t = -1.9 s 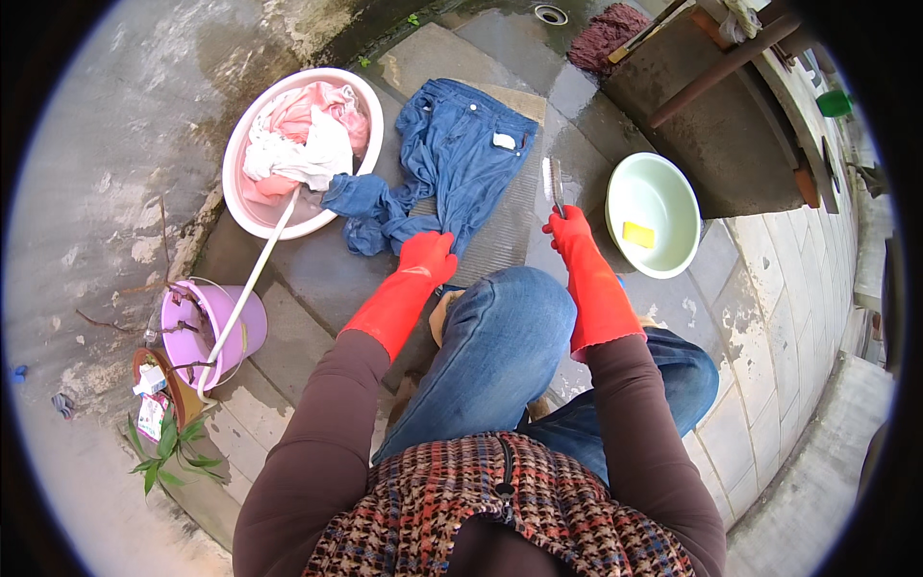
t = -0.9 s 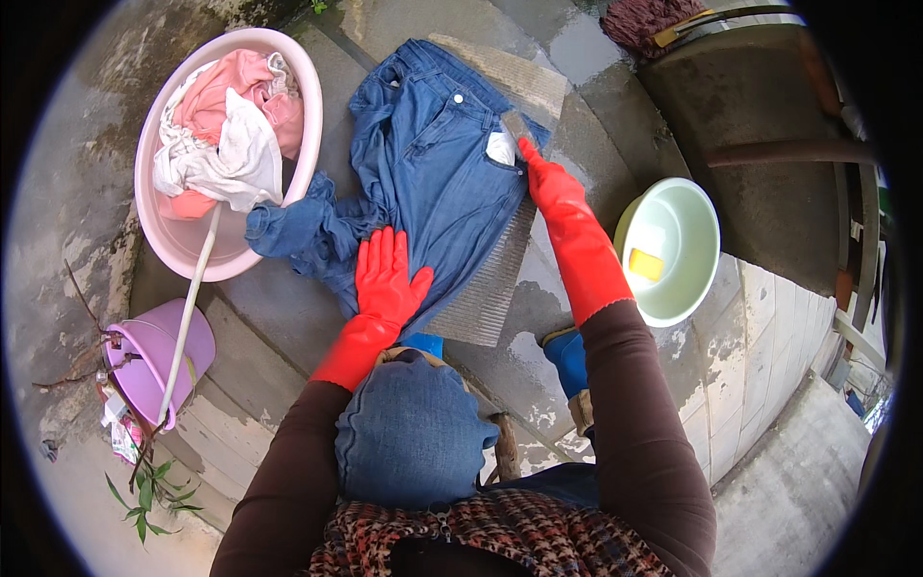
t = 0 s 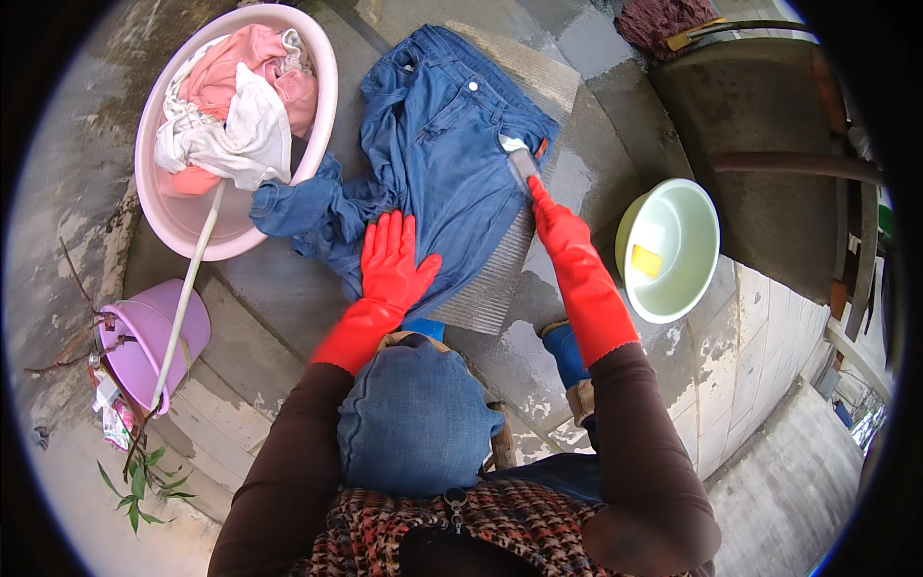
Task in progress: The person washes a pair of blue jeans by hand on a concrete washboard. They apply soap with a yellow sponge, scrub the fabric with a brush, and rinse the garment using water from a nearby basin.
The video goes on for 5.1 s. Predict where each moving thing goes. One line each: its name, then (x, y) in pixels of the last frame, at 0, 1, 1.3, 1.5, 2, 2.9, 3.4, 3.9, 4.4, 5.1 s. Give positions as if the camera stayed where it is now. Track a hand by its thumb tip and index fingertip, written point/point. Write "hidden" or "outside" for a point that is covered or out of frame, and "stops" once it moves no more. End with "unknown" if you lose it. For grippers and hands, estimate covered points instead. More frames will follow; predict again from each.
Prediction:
blue jeans: (437, 162) (439, 161) (442, 164) (446, 157) (434, 152) (440, 152) (443, 161) (443, 152) (442, 155) (473, 159)
scrubbing brush with white bristles: (524, 167) (555, 260) stops
yellow soap bar: (646, 260) (634, 256) (672, 217) (585, 170) (482, 184) (474, 213) (526, 182) (635, 266) (660, 222) (660, 222)
left hand: (435, 258)/(408, 218) (421, 261)/(396, 222) (426, 260)/(401, 221) (430, 258)/(406, 219) (436, 259)/(413, 220) (433, 260)/(410, 222) (426, 258)/(404, 221) (458, 276)/(445, 268) (432, 284)/(427, 270) (493, 273)/(502, 249)
right hand: (531, 214)/(531, 189) (639, 266)/(643, 247) (662, 218)/(671, 208) (609, 172)/(571, 150) (498, 167)/(509, 149) (457, 233)/(452, 204) (533, 194)/(553, 150) (634, 248)/(661, 249) (520, 139)/(528, 112) (569, 225)/(587, 208)

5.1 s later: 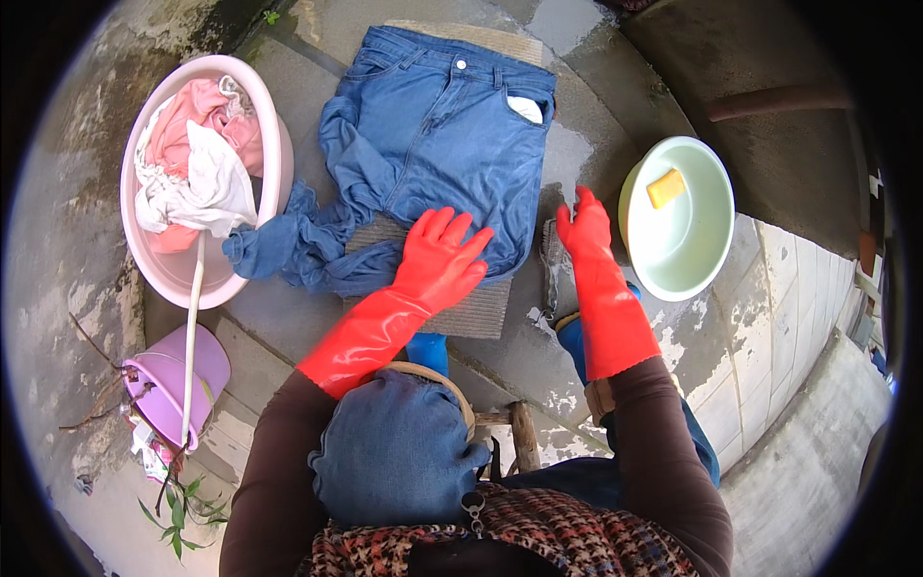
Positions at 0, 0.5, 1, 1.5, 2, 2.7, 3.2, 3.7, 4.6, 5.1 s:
blue jeans: (440, 159) (431, 162) (427, 150) (416, 149) (422, 132) (423, 147) (430, 155) (423, 163) (408, 165) (412, 168)
scrubbing brush with white bristles: (552, 252) (564, 184) (430, 208) (448, 183) (423, 158) (475, 169) (479, 210) (463, 178) (521, 112) (489, 101)
left hand: (482, 275)/(489, 248) (440, 273)/(439, 246) (436, 269)/(427, 242) (421, 248)/(405, 220) (420, 250)/(407, 227) (417, 249)/(405, 231) (415, 247)/(402, 229) (422, 302)/(435, 286) (421, 302)/(429, 271) (367, 231)/(349, 192)
right hand: (565, 207)/(583, 186) (553, 217)/(559, 195) (461, 244)/(458, 196) (465, 241)/(458, 205) (450, 186)/(444, 165) (507, 197)/(506, 177) (510, 232)/(498, 203) (497, 236)/(480, 198) (529, 152)/(531, 120) (501, 153)/(528, 112)

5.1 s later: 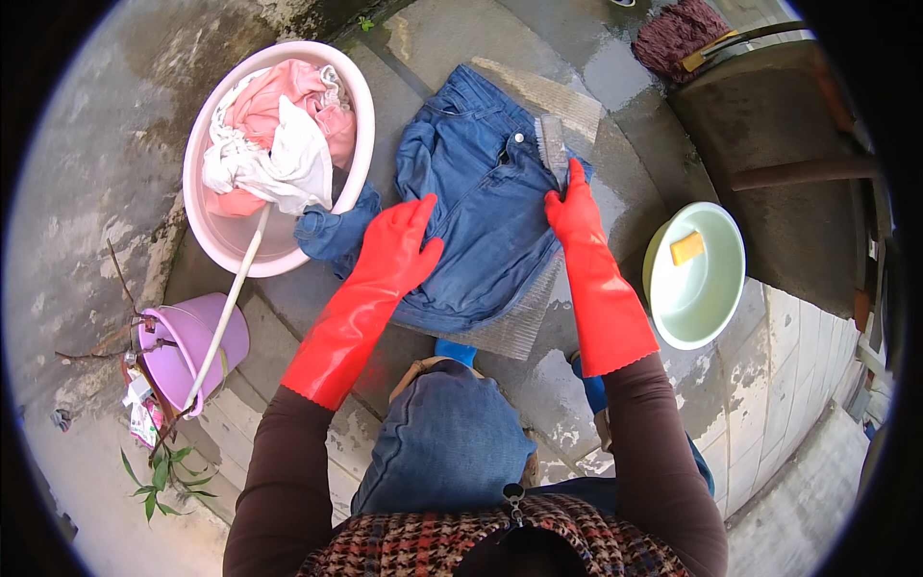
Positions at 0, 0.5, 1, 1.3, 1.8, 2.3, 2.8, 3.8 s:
blue jeans: (476, 195) (488, 206) (499, 201) (499, 210) (498, 204) (515, 163) (498, 173) (511, 190)
scrubbing brush with white bristles: (552, 149) (607, 161) (542, 169) (596, 166) (594, 180) (544, 207) (502, 208) (590, 277)
left hand: (426, 242)/(417, 203) (402, 379)/(402, 374) (459, 277)/(452, 239) (437, 266)/(420, 251) (467, 92)/(458, 79) (474, 257)/(454, 249) (405, 250)/(383, 225) (480, 284)/(476, 252)
right hand: (553, 196)/(580, 164) (603, 199)/(626, 174) (557, 209)/(560, 177) (595, 203)/(608, 189) (581, 213)/(594, 215) (534, 243)/(555, 236) (519, 249)/(532, 245) (675, 236)/(701, 241)

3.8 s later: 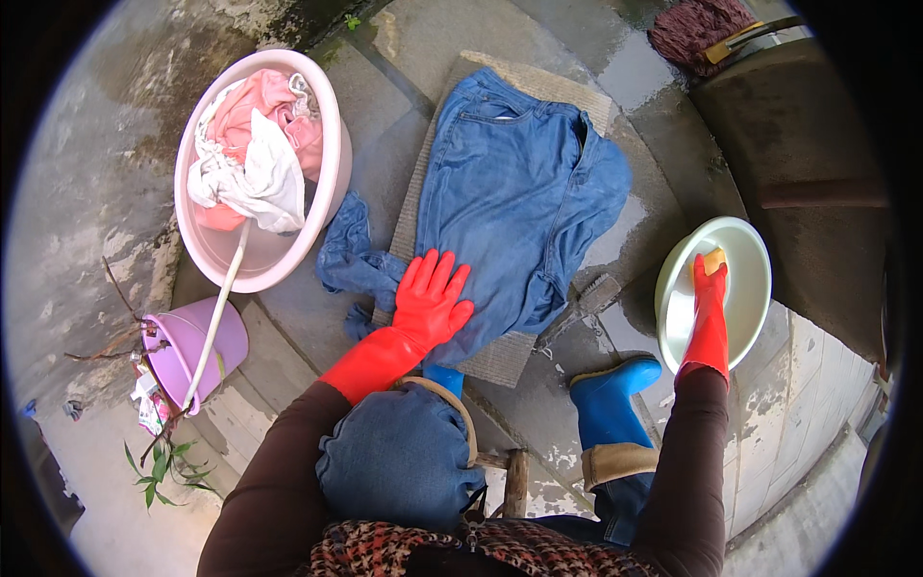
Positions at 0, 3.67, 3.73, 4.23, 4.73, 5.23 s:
blue jeans: (505, 199) (529, 162) (540, 169) (499, 243) (517, 192) (494, 181)
yellow soap bar: (712, 261) (466, 202) (459, 194) (468, 172) (476, 233) (519, 250)
left hand: (468, 303)/(464, 268) (474, 306)/(469, 272) (474, 305)/(469, 271) (472, 304)/(466, 271) (471, 305)/(466, 271) (472, 282)/(467, 255)
right hand: (696, 250)/(725, 257) (481, 237)/(464, 202) (469, 210)/(450, 176) (480, 194)/(453, 168) (470, 255)/(452, 229) (501, 209)/(516, 173)

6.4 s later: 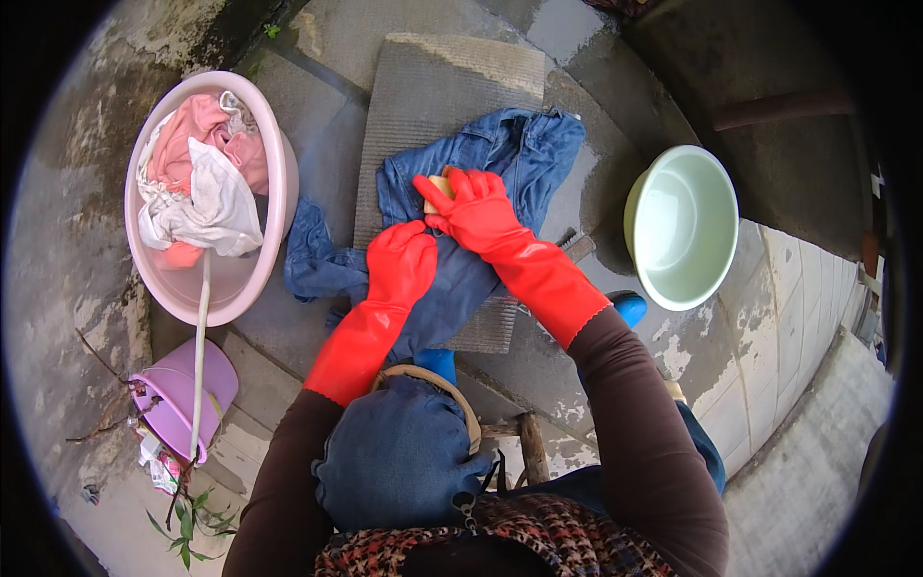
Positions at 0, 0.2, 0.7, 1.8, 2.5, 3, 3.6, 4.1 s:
blue jeans: (464, 260) (468, 241) (464, 221) (456, 233) (438, 251) (423, 236) (469, 245) (451, 246)
yellow soap bar: (437, 193) (489, 117) (520, 124) (455, 161) (483, 219) (492, 148) (590, 167) (503, 276)
left hand: (430, 244)/(429, 235) (440, 241)/(431, 230) (429, 191)/(423, 181) (416, 185)/(415, 180) (328, 201)/(331, 193) (520, 267)/(531, 238) (477, 143)/(478, 135) (503, 68)/(485, 67)
right hand: (433, 207)/(421, 172) (473, 144)/(476, 108) (510, 133)/(531, 96) (442, 192)/(441, 164) (481, 244)/(500, 175) (492, 169)/(492, 120) (584, 151)/(571, 137) (501, 271)/(497, 213)

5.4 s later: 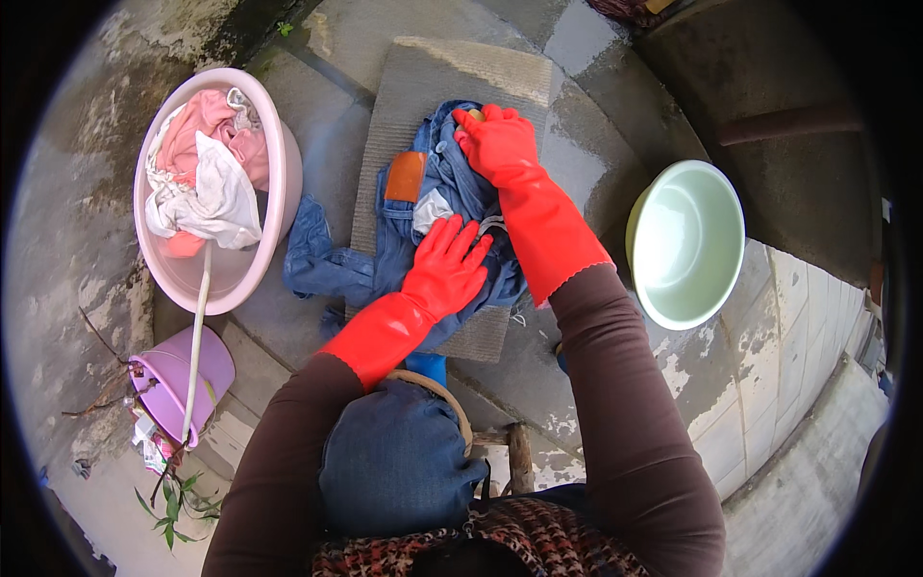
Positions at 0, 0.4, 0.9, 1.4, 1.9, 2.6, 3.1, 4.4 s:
blue jeans: (425, 216) (419, 229) (434, 218) (409, 248) (409, 248) (409, 248) (409, 248) (439, 232)
yellow soap bar: (473, 117) (468, 162) (506, 203) (474, 267) (215, 464) (166, 424) hidden hidden
left hand: (483, 271)/(489, 238) (482, 267)/(484, 241) (480, 263)/(482, 237) (308, 361)/(307, 340) (193, 464)/(197, 438) (163, 434)/(164, 420) (166, 428)/(165, 418) (371, 241)/(363, 226)
right hand: (462, 138)/(457, 116) (459, 192)/(453, 166) (493, 226)/(494, 198) (443, 254)/(449, 246) (207, 477)/(197, 435) (858, 339)/(854, 261) unknown

